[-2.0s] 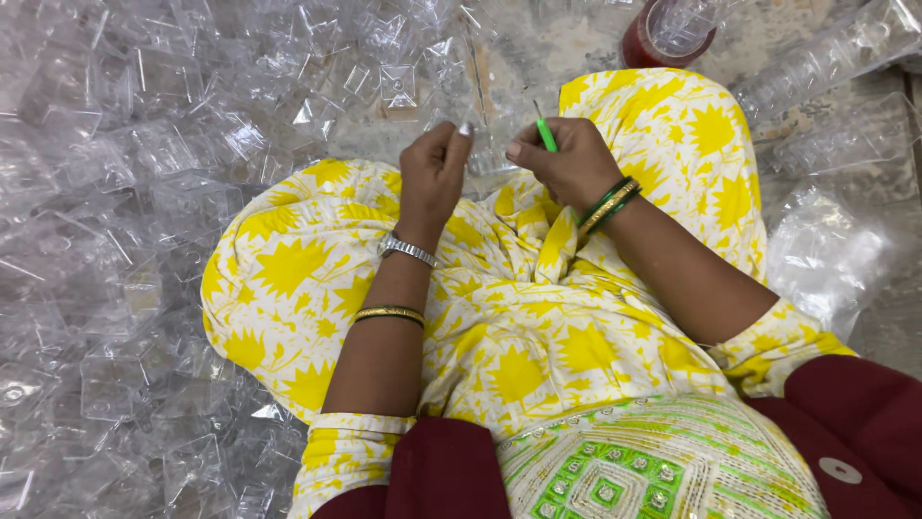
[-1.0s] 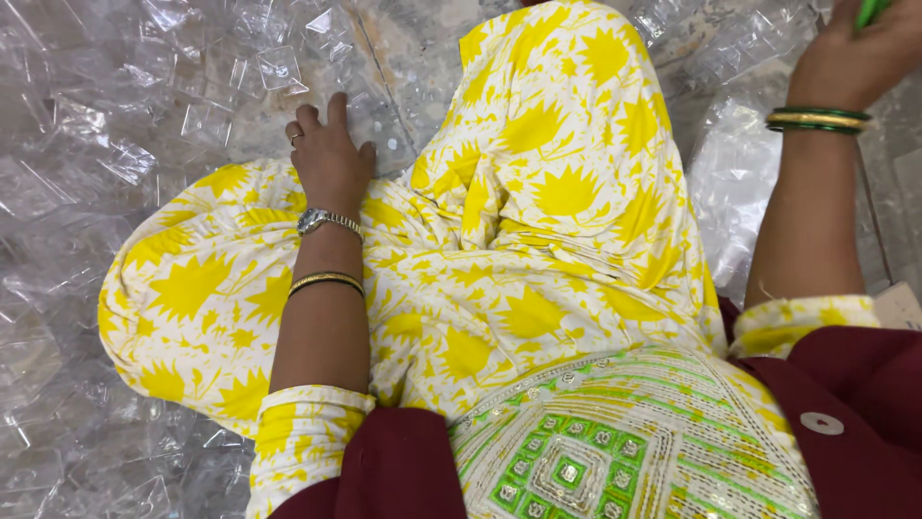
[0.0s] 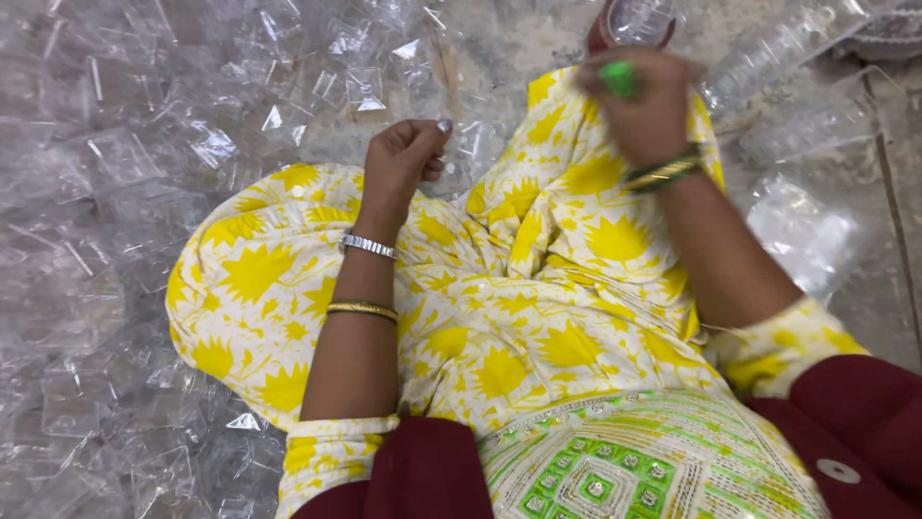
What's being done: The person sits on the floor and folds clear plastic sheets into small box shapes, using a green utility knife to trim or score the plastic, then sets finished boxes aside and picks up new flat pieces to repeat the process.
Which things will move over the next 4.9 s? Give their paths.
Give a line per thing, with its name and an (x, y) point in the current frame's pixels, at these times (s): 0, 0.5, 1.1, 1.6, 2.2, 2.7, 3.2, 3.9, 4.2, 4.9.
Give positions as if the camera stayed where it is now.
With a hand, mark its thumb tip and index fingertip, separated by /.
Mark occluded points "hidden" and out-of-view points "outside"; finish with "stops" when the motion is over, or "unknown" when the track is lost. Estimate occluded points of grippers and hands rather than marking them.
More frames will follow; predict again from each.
green utility knife: (619, 78) (506, 88) (462, 120) (453, 136) (472, 114) (463, 121) (459, 131) (505, 105) (486, 97) (514, 105)
clear plastic box: (461, 147) (421, 133) (411, 130) (412, 129) (426, 113) (417, 133) (414, 130) (446, 134) (424, 134) (428, 122)
left hand: (439, 129)/(442, 137) (371, 99)/(411, 124) (352, 116)/(382, 122) (359, 111)/(381, 118) (377, 106)/(403, 100) (373, 107)/(386, 117) (364, 109)/(382, 114) (411, 118)/(420, 117) (391, 105)/(404, 118) (398, 110)/(414, 117)
right hand: (580, 82)/(586, 68) (467, 88)/(476, 97) (461, 111)/(470, 148) (455, 122)/(460, 164) (471, 90)/(466, 131) (465, 105)/(470, 151) (465, 116)/(466, 159) (468, 107)/(476, 112) (481, 93)/(482, 124) (470, 115)/(477, 78)

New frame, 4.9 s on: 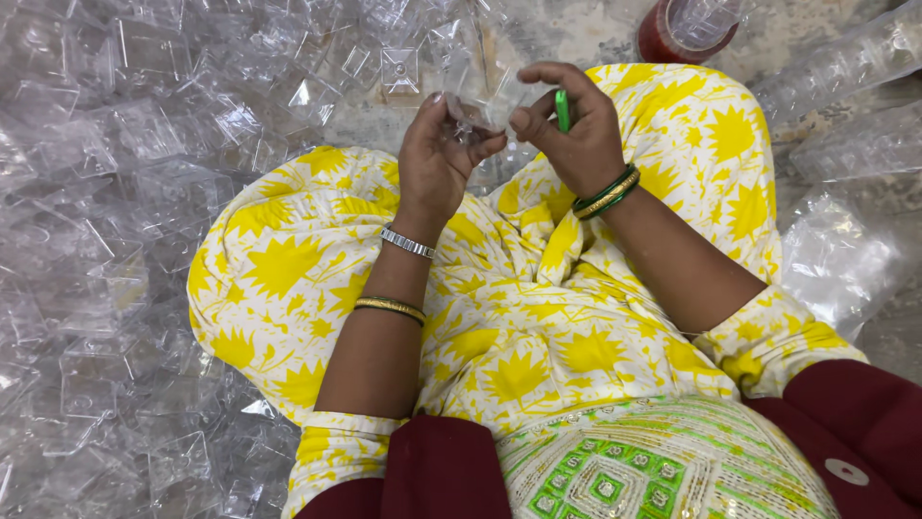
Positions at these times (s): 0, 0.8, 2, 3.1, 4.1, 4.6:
green utility knife: (562, 110) (540, 98) (496, 160) (495, 165) (518, 147) (542, 132)
left hand: (436, 103)/(453, 112) (434, 89)/(445, 83) (467, 109)/(457, 95) (474, 105)/(459, 96) (452, 95)/(448, 87) (406, 81)/(439, 89)
right hand: (515, 117)/(525, 76) (527, 101)/(533, 94) (467, 174)/(505, 176) (463, 175)/(513, 183) (478, 163)/(503, 159) (499, 142)/(496, 129)

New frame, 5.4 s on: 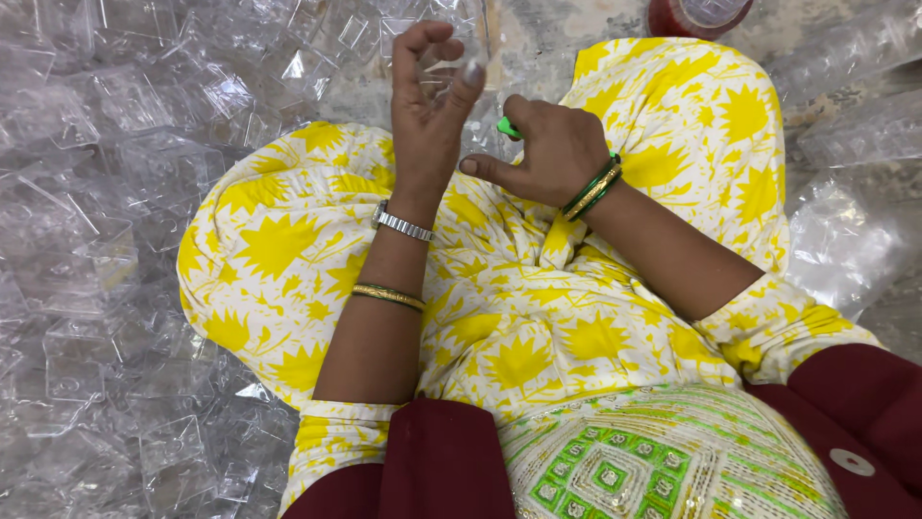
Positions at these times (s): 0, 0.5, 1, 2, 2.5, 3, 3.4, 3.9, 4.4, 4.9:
green utility knife: (509, 128) (504, 134) (527, 122) (510, 140) (503, 149) (500, 154) (504, 143) (506, 138) (500, 137) (550, 106)
clear plastic box: (449, 94) (456, 104) (442, 94) (448, 112) (447, 115) (443, 114) (439, 108) (450, 111) (465, 106) (481, 110)
left hand: (480, 68)/(446, 34) (496, 86)/(447, 39) (454, 70)/(423, 42) (490, 97)/(450, 57) (492, 93)/(447, 60) (479, 91)/(442, 67) (473, 83)/(430, 61) (457, 75)/(418, 55) (429, 76)/(426, 49) (421, 70)/(464, 53)
right hand: (466, 174)/(520, 133) (469, 160)/(519, 152) (479, 137)/(502, 113) (471, 175)/(525, 156) (470, 175)/(522, 169) (464, 180)/(511, 169) (463, 173)/(517, 165) (468, 158)/(517, 156) (471, 140)/(504, 146) (512, 110)/(514, 72)

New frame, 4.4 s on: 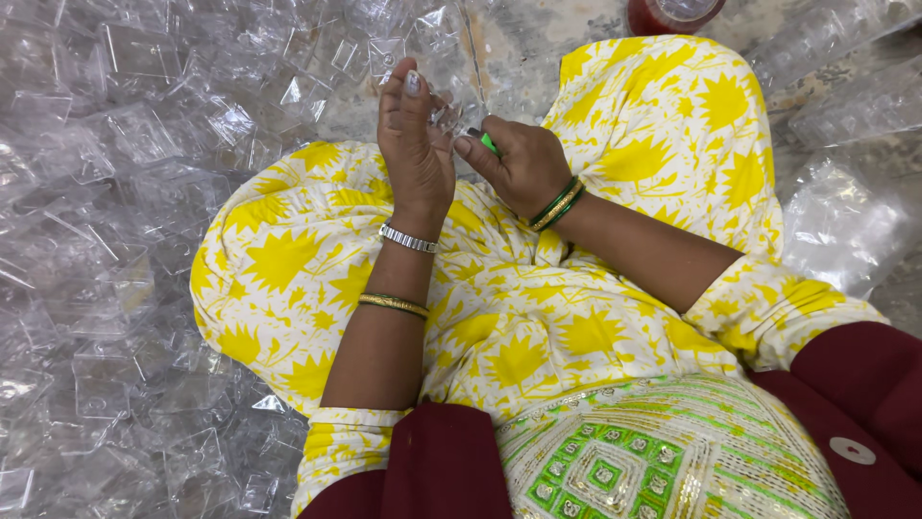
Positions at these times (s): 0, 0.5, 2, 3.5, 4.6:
green utility knife: (487, 141) (532, 108) hidden outside (534, 64)
clear plastic box: hidden hidden (333, 88) (431, 136) (458, 112)
left hand: (414, 88)/(410, 64) (406, 84)/(448, 64) (377, 127)/(344, 106) (431, 140)/(406, 90) (474, 147)/(445, 72)
right hand: (458, 145)/(492, 149) (496, 115)/(494, 78) outside (868, 56)/(878, 52) (498, 57)/(484, 60)

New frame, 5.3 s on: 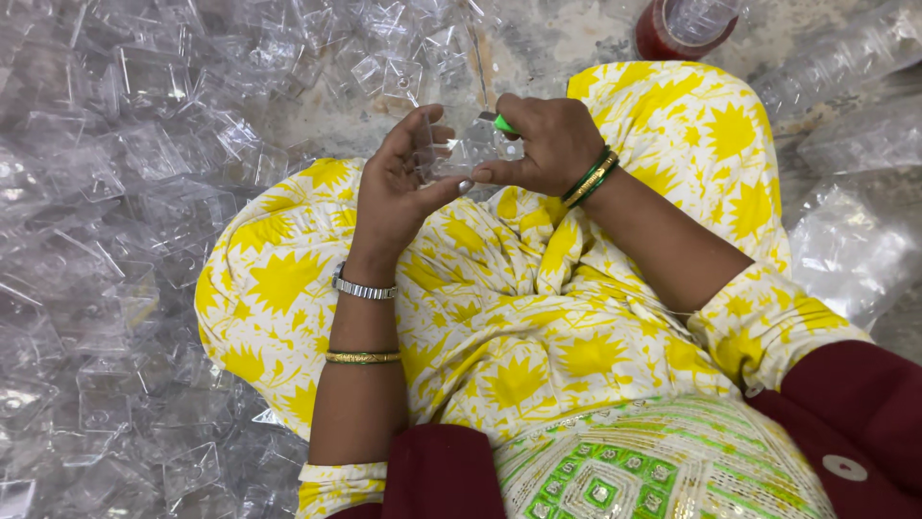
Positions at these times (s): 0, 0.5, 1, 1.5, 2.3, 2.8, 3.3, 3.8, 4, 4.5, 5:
green utility knife: (504, 125) (497, 139) (496, 145) (495, 138) (491, 146) (489, 137) (490, 132) (487, 134) (486, 137) (505, 152) (535, 124)
clear plastic box: (451, 150) (440, 149) (436, 148) (436, 145) (430, 143) (432, 143) (437, 140) (434, 136) (432, 138) (441, 133) (450, 148)
left hand: (465, 186)/(437, 110) (453, 187)/(425, 112) (453, 185)/(421, 111) (454, 183)/(423, 111) (455, 174)/(413, 105) (457, 156)/(409, 107) (462, 146)/(415, 113) (457, 141)/(407, 111) (454, 147)/(407, 114) (461, 149)/(408, 113) (391, 110)/(454, 130)
right hand: (475, 180)/(513, 129) (465, 181)/(506, 142) (464, 177)/(504, 147) (461, 174)/(499, 140) (460, 166)/(500, 147) (458, 169)/(498, 151) (453, 160)/(492, 142) (449, 161)/(493, 140) (450, 163)/(489, 153) (458, 158)/(481, 137) (489, 132)/(485, 124)

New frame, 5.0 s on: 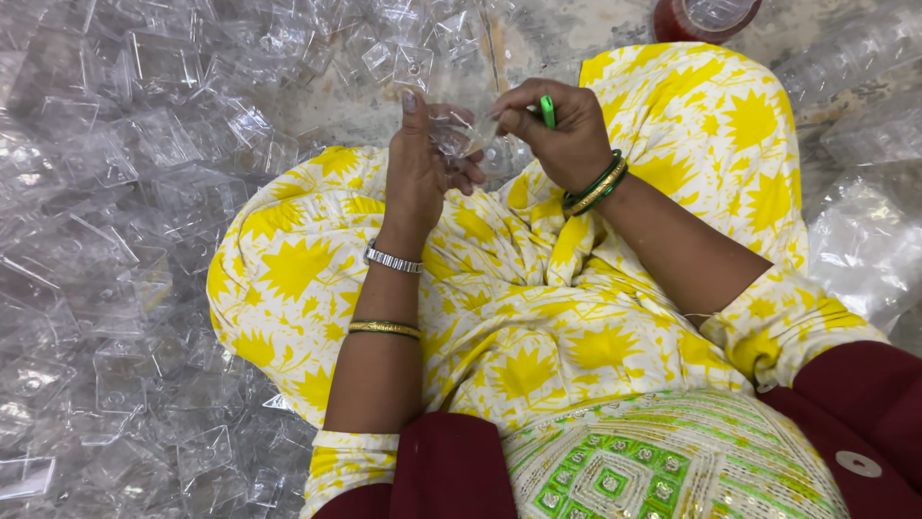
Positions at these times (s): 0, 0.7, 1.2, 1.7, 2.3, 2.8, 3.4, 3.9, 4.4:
green utility knife: (547, 111) (516, 116) (507, 138) (522, 117) (522, 121) (539, 112) (527, 121) (533, 68) (539, 22)
clear plastic box: (461, 136) (466, 128) (452, 123) (464, 111) (469, 112) (468, 108) (464, 127) hidden hidden
left hand: (403, 97)/(465, 118) (443, 124)/(438, 103) (447, 113)/(425, 100) (412, 99)/(436, 114) (443, 110)/(443, 120) (426, 103)/(446, 127) (413, 98)/(447, 138) (415, 103)/(426, 109) (364, 100)/(352, 106)
right hand: (501, 120)/(497, 111) (478, 152)/(518, 135) (474, 142)/(511, 150) (487, 119)/(525, 135) (483, 126)/(519, 150) (482, 135)/(523, 115) (499, 140)/(501, 126) unknown

